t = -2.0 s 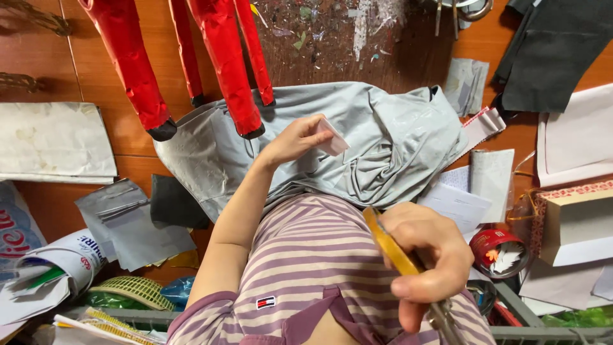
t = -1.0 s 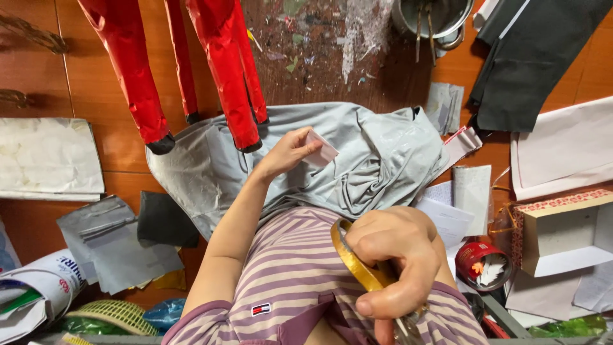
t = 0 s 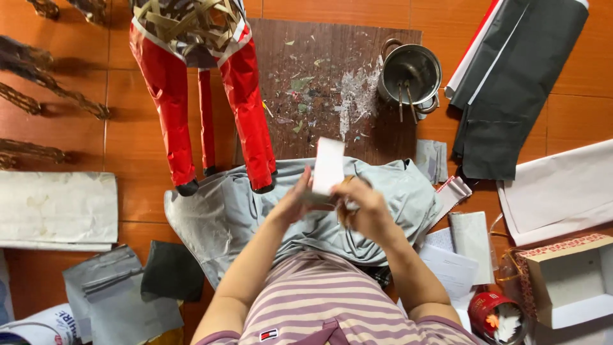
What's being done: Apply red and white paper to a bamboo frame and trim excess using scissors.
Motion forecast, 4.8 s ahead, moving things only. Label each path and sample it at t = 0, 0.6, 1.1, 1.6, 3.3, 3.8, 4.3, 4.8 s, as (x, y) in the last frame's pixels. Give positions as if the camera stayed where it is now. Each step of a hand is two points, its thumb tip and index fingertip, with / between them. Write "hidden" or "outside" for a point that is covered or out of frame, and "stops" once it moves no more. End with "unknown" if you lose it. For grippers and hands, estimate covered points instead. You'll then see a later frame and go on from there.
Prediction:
gold-handled scissors: (349, 201) (366, 205) (365, 205) (355, 212) (387, 117) stops
stack of red and white paper strips: (328, 171) (314, 182) (312, 184) (321, 180) (331, 139) stops
left hand: (305, 168)/(331, 174) (317, 156)/(324, 162) (319, 163)/(323, 171) (325, 179)/(324, 188) (212, 314)/(213, 277) unknown
right hand: (344, 204)/(336, 188) (370, 221)/(350, 203) (378, 213)/(348, 201) (367, 202)/(342, 212) (447, 148)/(439, 127) (450, 190)/(443, 172) (455, 207)/(448, 189) (378, 135)/(376, 128)

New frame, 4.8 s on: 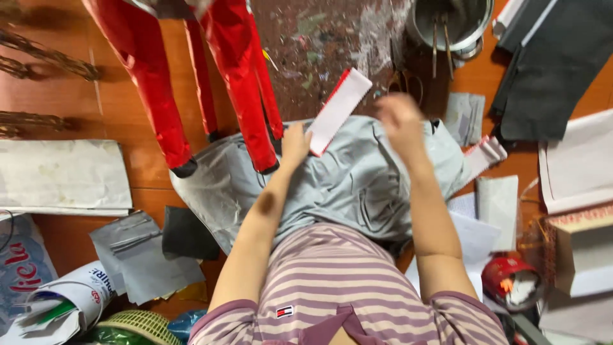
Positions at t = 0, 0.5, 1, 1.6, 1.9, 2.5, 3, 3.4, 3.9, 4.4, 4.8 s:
red and white paper strip: hidden (331, 115) (313, 113) (313, 153) (314, 110) (310, 117) (308, 104) (312, 118) (318, 122) (340, 90) (289, 38)
wooden glue brush: (435, 50) (437, 46) (428, 50) (416, 56) (363, 106) (316, 139) (336, 160) (319, 102) (386, 87) (415, 69) (442, 53)
left hand: (313, 133)/(304, 124) (302, 134)/(303, 135) (301, 137)/(300, 134) (304, 137)/(309, 133) (302, 135)/(310, 132) (310, 143)/(313, 136) (302, 127)/(315, 123) (306, 138)/(319, 137) (313, 138)/(322, 135) (334, 97)/(332, 82) (241, 61)/(264, 49)
right hand: (385, 111)/(383, 102) (452, 57)/(452, 61) (454, 54)/(455, 54) (449, 64)/(444, 58) (382, 113)/(379, 101) (343, 161)/(338, 150) (356, 187)/(351, 178) (333, 132)/(329, 113) (388, 85)/(389, 72) (369, 94)/(358, 88) (333, 31)/(333, 32)

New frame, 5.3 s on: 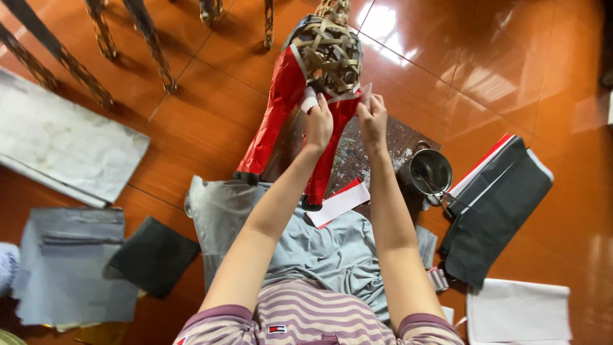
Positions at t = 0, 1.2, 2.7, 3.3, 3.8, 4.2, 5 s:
red and white paper strip: (339, 101) (333, 96) (330, 104) (328, 104) (327, 104) (330, 102) (331, 117)
bamboo horse frame with red legs: (319, 81) (319, 81) (315, 90) (312, 93) (310, 92) (310, 89) (305, 93)
left hand: (322, 94)/(317, 91) (339, 106)/(337, 81) (328, 165)/(318, 148) (328, 171)/(318, 156) (326, 179)/(315, 164) stops
right hand: (363, 104)/(358, 101) (345, 104)/(348, 98) (344, 105)/(342, 114) (347, 88)/(362, 78) (350, 74)/(363, 58) (359, 82)/(367, 65) (345, 92)/(347, 90)

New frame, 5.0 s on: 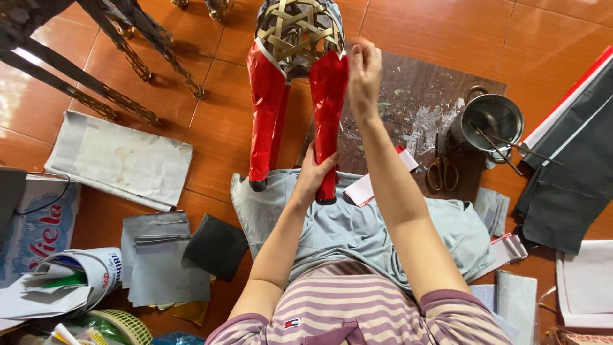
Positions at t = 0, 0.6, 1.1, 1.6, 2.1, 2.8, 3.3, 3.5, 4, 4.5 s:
red and white paper strip: hidden hidden hidden (383, 194) (361, 169) (351, 170) (356, 167) (355, 167) (356, 179) (361, 179)
wooden glue brush: (497, 149) (497, 149) (507, 144) (516, 140) (458, 163) (354, 181) (363, 204) (383, 201) (371, 156) (424, 155)
bamboo horse frame with red legs: (298, 65) (313, 80) (294, 70) stops
left hand: (337, 155)/(327, 140) (314, 158)/(328, 145) (359, 196)/(352, 183) (354, 190)/(354, 189) (349, 193)/(348, 189) (345, 192)/(353, 191) (348, 184)/(357, 183) (346, 185)/(356, 185) (347, 197)/(356, 197) (353, 191)/(360, 189)
right hand: (345, 51)/(347, 47) (388, 98)/(392, 86) (421, 189)/(423, 183) (504, 161)/(503, 155) (458, 188)/(454, 178) (378, 208)/(374, 200) (386, 243)/(381, 233) (400, 236)/(394, 222) (380, 188)/(374, 173) (426, 161)/(428, 152)

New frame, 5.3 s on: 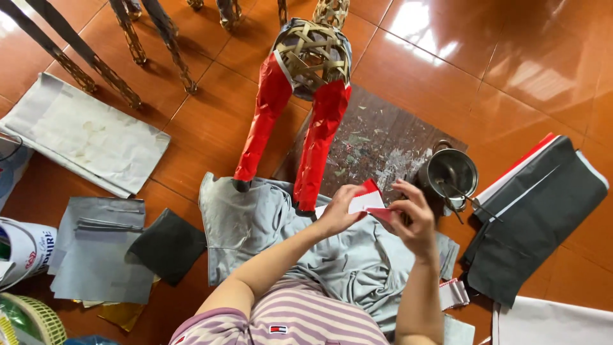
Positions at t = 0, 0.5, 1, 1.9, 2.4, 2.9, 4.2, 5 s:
stack of red and white paper strips: (364, 198) (364, 198) (364, 198) (364, 198) (364, 198) (364, 198) (364, 198) (377, 212)
red and white paper strip: (372, 209) (371, 140) (334, 79) (321, 79) (316, 82) (318, 83) (313, 80) (311, 97)
bamboo horse frame with red legs: (306, 84) (306, 84) (306, 84) (306, 84) (330, 73) (333, 72) (334, 68) (355, 120)
left hand: (361, 206)/(360, 188) (315, 150)/(318, 147) (280, 62)/(285, 69) (266, 61)/(269, 61) (264, 56)/(284, 70) (264, 56)/(286, 68) (256, 57)/(277, 68) (346, 256)/(348, 254)
right hand: (394, 210)/(394, 205) (441, 130)/(433, 124) (385, 92)/(376, 96) (368, 90)/(360, 100) (363, 95)/(338, 88) (362, 103)/(368, 80) (363, 79)/(341, 75) (390, 208)/(396, 199)

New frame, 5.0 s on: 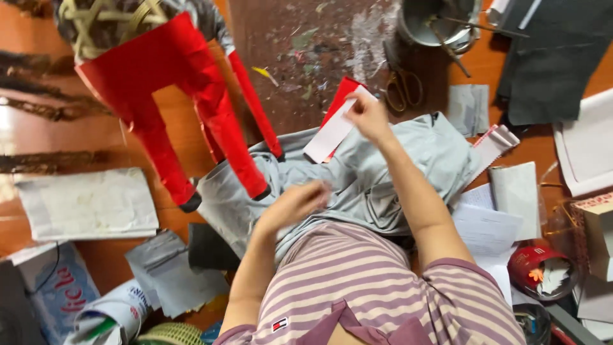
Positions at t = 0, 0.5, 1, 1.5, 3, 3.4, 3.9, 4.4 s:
stack of red and white paper strips: (336, 125) (347, 125) (341, 123) (307, 118) (292, 107) stops
red and white paper strip: hidden hidden hidden (310, 116) (313, 122) (308, 117) (311, 117) (325, 107)
wooden glue brush: (449, 50) (455, 30) (412, 53) (330, 110) (328, 162) (340, 158) (424, 72) (402, 64)
left hand: (316, 199)/(318, 194) (324, 149)/(317, 141) (325, 145)/(316, 138) (312, 141)/(309, 140) (307, 128)/(315, 122) (297, 120)/(308, 110) (298, 119)/(310, 107) (317, 110)/(326, 101)
right hand: (348, 111)/(349, 96) (451, 50)/(448, 50) (424, 81)/(417, 80) (353, 124)/(350, 119) (356, 183)/(348, 170) (363, 185)/(357, 173) (431, 106)/(433, 94) (334, 113)/(329, 107)

